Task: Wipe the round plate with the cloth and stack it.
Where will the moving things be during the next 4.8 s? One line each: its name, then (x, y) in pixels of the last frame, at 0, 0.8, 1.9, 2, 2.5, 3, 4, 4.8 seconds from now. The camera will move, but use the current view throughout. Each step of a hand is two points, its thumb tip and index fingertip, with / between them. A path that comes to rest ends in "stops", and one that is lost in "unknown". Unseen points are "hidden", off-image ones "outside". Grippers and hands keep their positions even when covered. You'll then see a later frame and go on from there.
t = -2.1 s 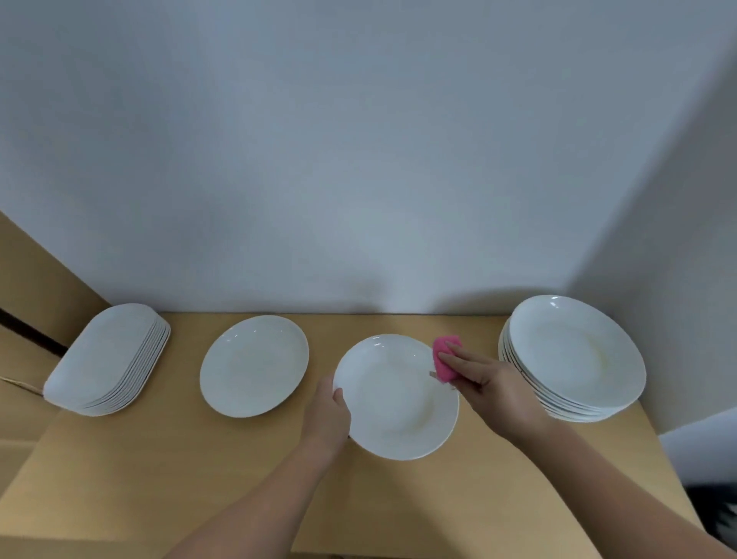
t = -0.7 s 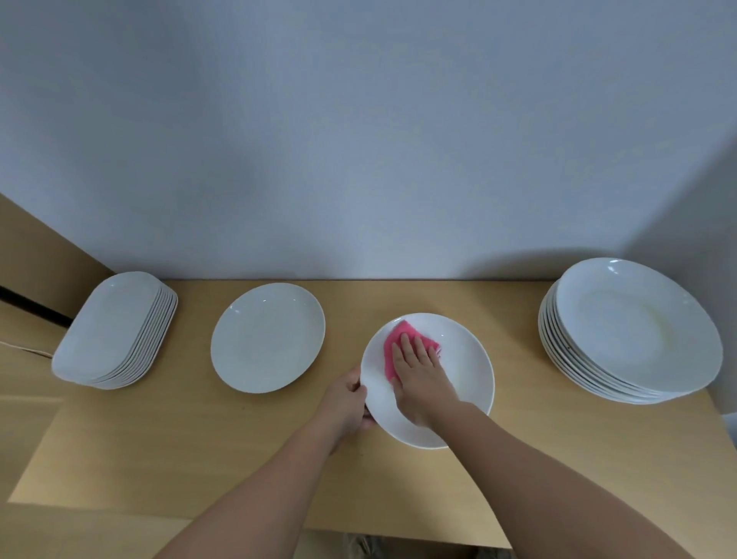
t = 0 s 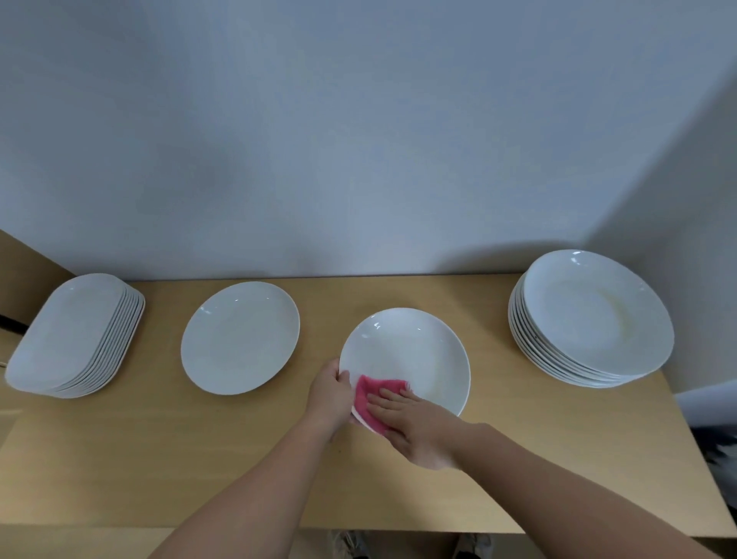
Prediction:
pink cloth: (378, 399) (430, 347) (450, 363) (454, 354) (482, 348) (444, 369) (525, 392) (501, 328)
round white plate: (405, 371) (407, 374) (407, 371) (405, 370) (403, 370) (402, 369) (407, 362) (426, 358)
left hand: (344, 372)/(357, 364) (344, 371)/(357, 357) (342, 368)/(362, 362) (340, 368)/(360, 364) (387, 420)/(392, 397) (388, 421)/(402, 409) (386, 420)/(409, 411) (391, 348)/(411, 340)
right hand: (381, 423)/(363, 393) (434, 373)/(422, 334) (474, 371)/(462, 375) (476, 365)/(463, 367) (517, 367)/(472, 346) (465, 400)/(440, 387) (523, 401)/(507, 396) (513, 341)/(490, 326)

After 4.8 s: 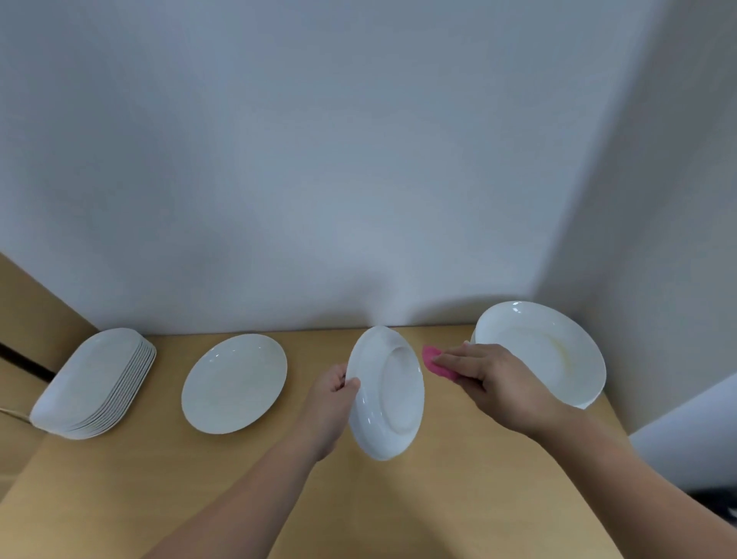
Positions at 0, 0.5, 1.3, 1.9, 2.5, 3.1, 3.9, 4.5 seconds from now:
pink cloth: (439, 362) (346, 350) (382, 351) (419, 396) (403, 414) (370, 363) (391, 370) (414, 406)
round white plate: (385, 392) (371, 395) (362, 399) (364, 398) (371, 393) stops
left hand: (355, 384)/(372, 375) (343, 396)/(353, 383) (331, 405)/(332, 396) (338, 405)/(338, 398) (347, 401)/(348, 395) (353, 401)/(352, 392) (353, 404)/(349, 397) (353, 404)/(349, 398)
right hand: (448, 372)/(431, 360) (368, 367)/(338, 359) (396, 362)/(371, 342) (419, 411)/(414, 380) (395, 448)/(393, 404) (372, 376)/(359, 354) (402, 377)/(380, 369) (438, 414)/(416, 426)

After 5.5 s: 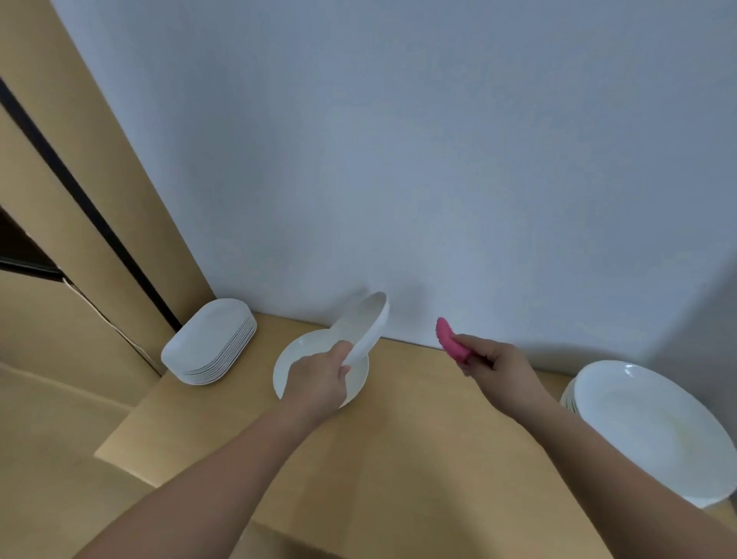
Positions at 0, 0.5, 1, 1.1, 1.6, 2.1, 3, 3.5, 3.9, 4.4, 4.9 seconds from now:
pink cloth: (451, 342) (415, 353) (404, 359) (405, 361) (416, 368) (536, 378) outside outside (691, 382) (523, 379) (491, 392)
round white plate: (358, 332) (314, 361) (317, 370) stops
round white plate: (656, 430) (656, 430) (656, 430) (656, 430) (656, 430) (656, 430) (649, 424) (657, 426) (581, 399) (461, 426) (455, 430)
left hand: (344, 359)/(348, 348) (304, 392)/(320, 381) (309, 408)/(324, 404) (311, 410)/(324, 407) (314, 408)/(329, 397) (465, 389)/(467, 382) (574, 406)/(569, 398) (576, 406)/(574, 391) (496, 377)/(501, 371) (399, 412)/(398, 404) (397, 418)/(400, 413)
right hand: (471, 359)/(448, 338) (433, 370)/(407, 354) (425, 376)/(398, 356) (425, 378)/(397, 359) (437, 387)/(411, 367) (562, 405)/(531, 372) outside outside (704, 409)/(687, 367) (542, 402)/(518, 373) (510, 417)/(488, 388)

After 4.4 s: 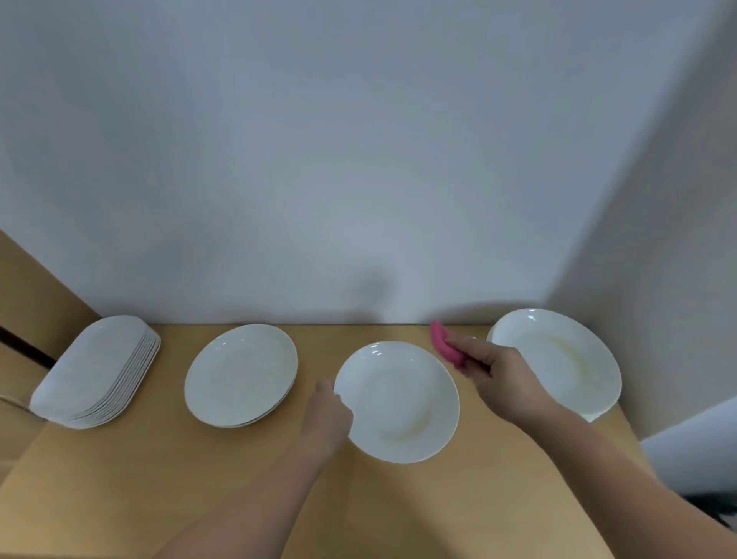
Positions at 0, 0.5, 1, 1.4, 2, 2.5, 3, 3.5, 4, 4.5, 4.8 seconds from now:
pink cloth: (446, 345) (419, 362) (390, 369) (368, 385) (366, 432) (396, 446) (432, 419) (415, 381) (386, 375) (385, 427) (424, 410)
left hand: (334, 402)/(333, 393) (334, 407)/(337, 401) (342, 407)/(350, 401) (342, 407)/(355, 392) (337, 401)/(351, 406) (347, 410)/(352, 411) (351, 409)/(362, 399) (345, 412)/(359, 399) (345, 412)/(354, 398) (347, 413)/(356, 404) (344, 405)/(340, 401)
right hand: (465, 363)/(440, 340) (440, 381)/(415, 359) (403, 384)/(380, 366) (363, 409)/(358, 376) (380, 450)/(351, 421) (417, 458)/(382, 443) (449, 431)/(422, 415) (421, 398)/(405, 369) (397, 399)/(377, 365) (411, 440)/(375, 425) (456, 419)/(415, 417)

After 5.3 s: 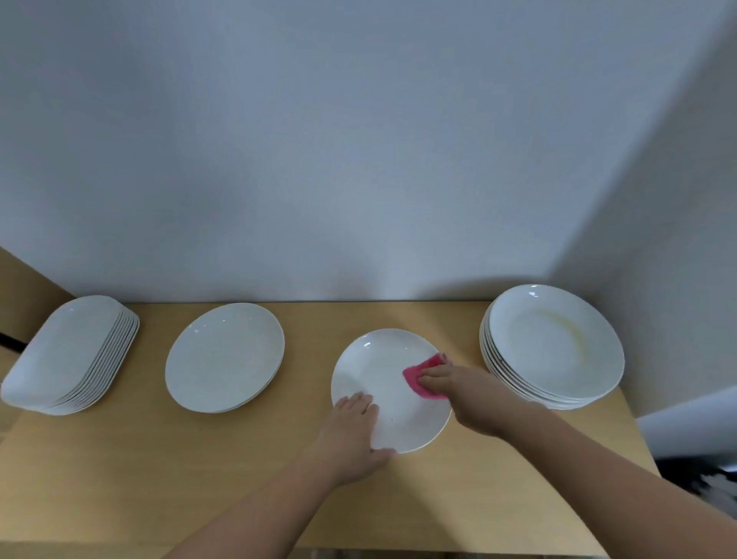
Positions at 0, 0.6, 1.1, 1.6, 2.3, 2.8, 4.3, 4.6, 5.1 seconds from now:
pink cloth: (425, 377) (409, 440) (470, 408) (493, 359) (439, 322) (358, 312) (415, 383) (414, 406) (416, 398)
round white plate: (391, 391) (393, 391) (392, 390) (393, 360) (403, 372) (374, 370) (361, 385) (368, 374) (377, 371)
left hand: (391, 445)/(376, 410) (381, 438)/(371, 393) (383, 447)/(395, 440) (385, 389)/(401, 375) (372, 356)/(375, 368) (351, 360)/(360, 338) (334, 389)/(327, 380) (352, 394)/(341, 388) (353, 383)/(346, 379)
right hand: (452, 392)/(412, 377) (441, 432)/(409, 445) (496, 411)/(448, 409) (505, 363)/(486, 377) (459, 332)/(438, 340) (380, 340)/(342, 309) (419, 404)/(414, 362) (408, 429)/(415, 384) (411, 423)/(405, 381)

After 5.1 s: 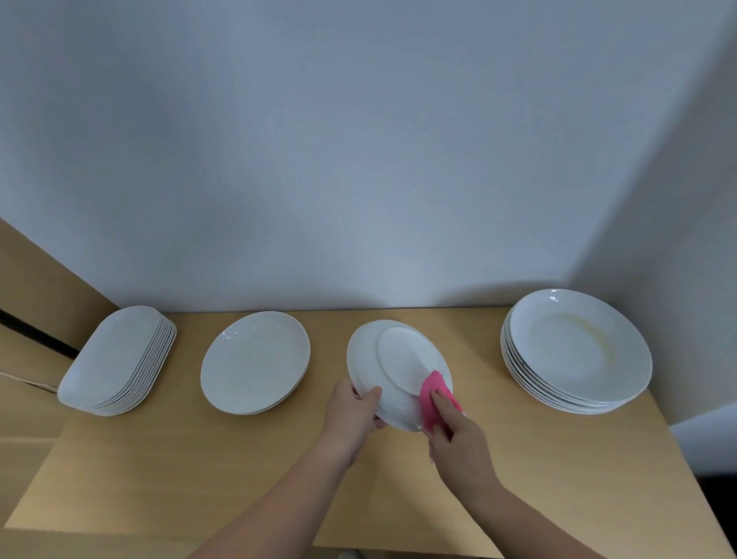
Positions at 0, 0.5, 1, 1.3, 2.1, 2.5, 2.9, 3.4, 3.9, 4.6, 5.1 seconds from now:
pink cloth: (438, 400) (417, 337) (396, 345) (414, 386) (452, 358) (457, 350) (439, 380) (443, 333) (401, 312) (353, 334) (356, 347)
round white plate: (400, 375) (401, 372) (395, 366) (396, 365) (404, 373) (401, 374) (402, 377) (382, 375) (298, 304) (233, 360) (246, 360)
left hand: (376, 386)/(369, 382) (377, 382)/(370, 375) (377, 379)/(371, 371) (377, 376)/(371, 370) (380, 379)/(373, 373) (379, 370)/(374, 362) (379, 376)/(374, 368) (362, 372)/(360, 363) (283, 333)/(289, 317) (237, 392)/(253, 380) (251, 409)/(265, 407)
right hand: (434, 425)/(427, 383) (427, 345)/(413, 326) (402, 363)/(383, 340) (421, 411)/(400, 374) (462, 372)/(453, 359) (466, 366)/(450, 350) (451, 389)/(440, 384) (452, 340)/(450, 349) (420, 322)/(401, 314) (372, 343)/(359, 347) (369, 360)/(362, 362)

